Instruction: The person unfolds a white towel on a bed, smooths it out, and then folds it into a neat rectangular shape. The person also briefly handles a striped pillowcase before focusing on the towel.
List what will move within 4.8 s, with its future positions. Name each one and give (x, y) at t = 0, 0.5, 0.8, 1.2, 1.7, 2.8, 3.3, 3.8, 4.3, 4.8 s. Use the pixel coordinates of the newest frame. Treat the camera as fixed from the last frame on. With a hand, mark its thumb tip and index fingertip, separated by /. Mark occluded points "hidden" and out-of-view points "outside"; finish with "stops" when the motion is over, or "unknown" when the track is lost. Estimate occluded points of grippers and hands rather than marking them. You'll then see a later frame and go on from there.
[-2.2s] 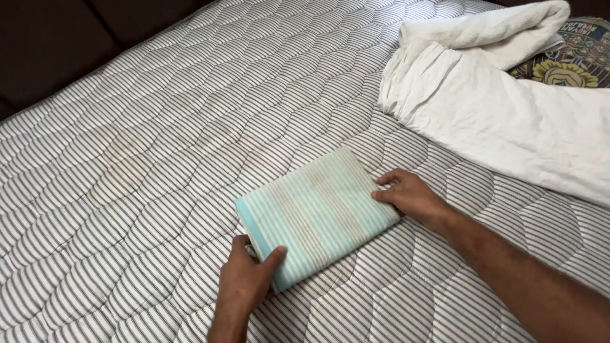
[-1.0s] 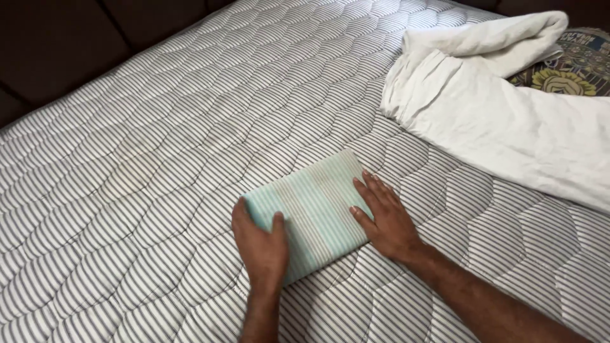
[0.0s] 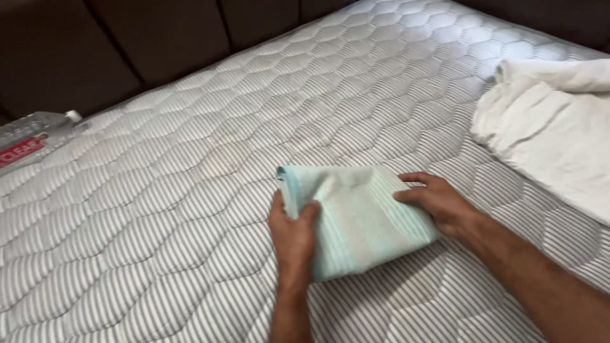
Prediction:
folded teal striped pillowcase: (357, 219) (95, 243) (169, 227) stops
white terry towel: (558, 76) (558, 76) (558, 76) (558, 76) (558, 76) (558, 76) (558, 76) (588, 12) (433, 100) (416, 176)
left hand: (314, 204)/(298, 186) (70, 277)/(28, 279) (86, 272)/(34, 266) (98, 282)/(57, 274) (282, 211)/(253, 175) (601, 107)/(588, 77) (594, 100)/(598, 63) outside (492, 54)/(500, 16) (356, 255)/(369, 212)
right hand: (398, 194)/(401, 176) (151, 171)/(146, 150) (108, 264)/(101, 227) (133, 271)/(125, 231) (318, 208)/(306, 175) outside outside outside outside (447, 278)/(446, 252)

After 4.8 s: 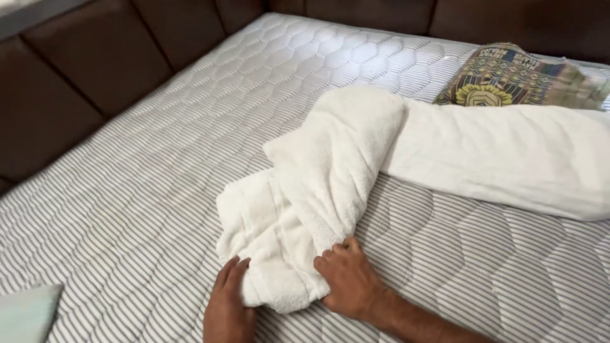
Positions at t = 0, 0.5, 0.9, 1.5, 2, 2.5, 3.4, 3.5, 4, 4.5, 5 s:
white terry towel: (310, 195) (320, 194) (314, 183) (327, 193) (330, 199) (262, 197) (299, 230) (301, 229) (295, 229) (299, 236) (316, 246)
left hand: (245, 306)/(247, 258) (258, 304)/(237, 262) (257, 287)/(234, 251) (254, 258)/(257, 259) (247, 253)/(248, 252) (158, 287)/(134, 274) (177, 275)/(169, 299) (176, 270)/(183, 277) (202, 265)/(198, 261) (222, 277)/(209, 259) (219, 259)/(207, 274)
right hand: (329, 294)/(323, 269) (333, 299)/(334, 278) (314, 317)/(337, 280) (334, 252)/(340, 215) (365, 234)/(370, 225) (340, 155)/(343, 126) (367, 251)/(361, 248) (366, 251)/(360, 247) (353, 242)/(382, 204) (318, 184)/(299, 160) (334, 214)/(310, 199)

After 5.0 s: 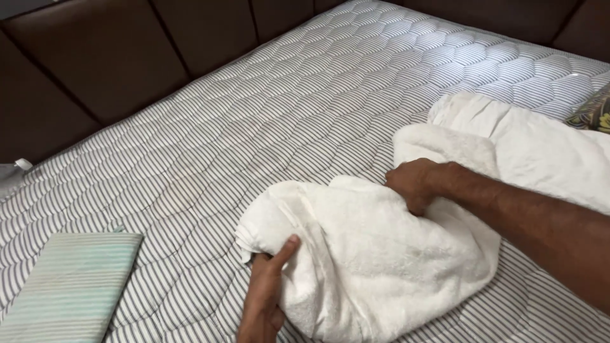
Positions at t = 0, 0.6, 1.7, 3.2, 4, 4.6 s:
white terry towel: (376, 243) (309, 176) (330, 171) (352, 205) (394, 209) (395, 205)
left hand: (298, 237)/(273, 247) (250, 247)/(244, 241) (294, 240)/(298, 238) (264, 230)/(259, 241) (403, 303)/(359, 270) (392, 288)/(366, 269)
right hand: (420, 215)/(389, 193) (372, 158)/(365, 130) (326, 230)/(341, 218) (465, 273)/(457, 263) (400, 284)/(392, 252) (407, 274)/(393, 262)

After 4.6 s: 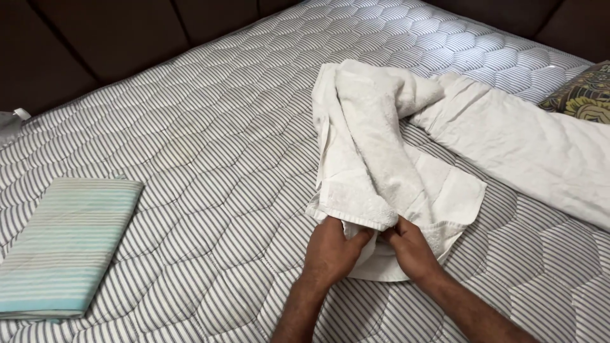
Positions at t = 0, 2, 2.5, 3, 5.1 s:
white terry towel: (381, 167) (376, 171) (366, 178) (356, 175) (376, 55)
left hand: (371, 232)/(351, 219) (106, 239)/(79, 253) (293, 209)/(254, 189) (279, 201)/(264, 195) (199, 184)/(183, 162)

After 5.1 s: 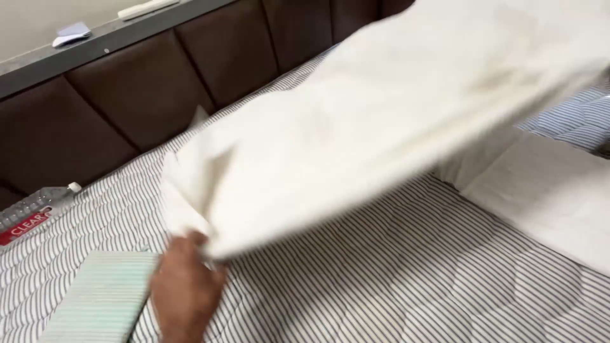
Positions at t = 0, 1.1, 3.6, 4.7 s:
white terry towel: (381, 124) (353, 198) (332, 214) (339, 226)
left hand: (217, 261)/(204, 239) (262, 283)/(236, 286) (339, 290)/(330, 273) (360, 336)/(362, 332)

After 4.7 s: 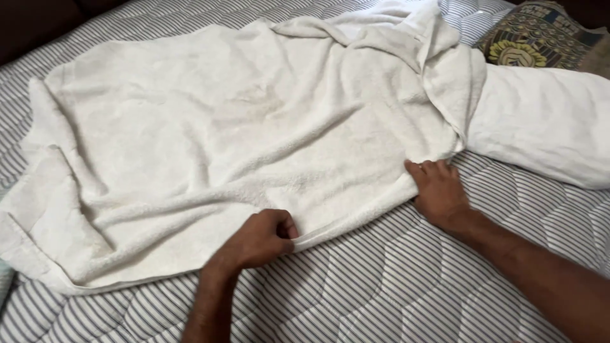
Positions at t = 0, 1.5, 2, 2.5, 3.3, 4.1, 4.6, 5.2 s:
white terry towel: (257, 138) (253, 104) (249, 100) (262, 127) (262, 127) (242, 128) (246, 128) (232, 135)
left hand: (288, 246)/(290, 242) (175, 140)/(131, 125) (215, 166)/(202, 149) (263, 232)/(250, 203) (303, 204)/(290, 184) (308, 212)/(315, 198) (335, 231)/(326, 234) (217, 196)/(202, 206)
right hand: (423, 196)/(410, 161) (303, 121)/(311, 87) (302, 117)/(311, 86) (369, 173)/(376, 146) (393, 181)/(408, 158) (429, 162)/(460, 143) (431, 152)/(437, 147) (385, 186)/(386, 192)

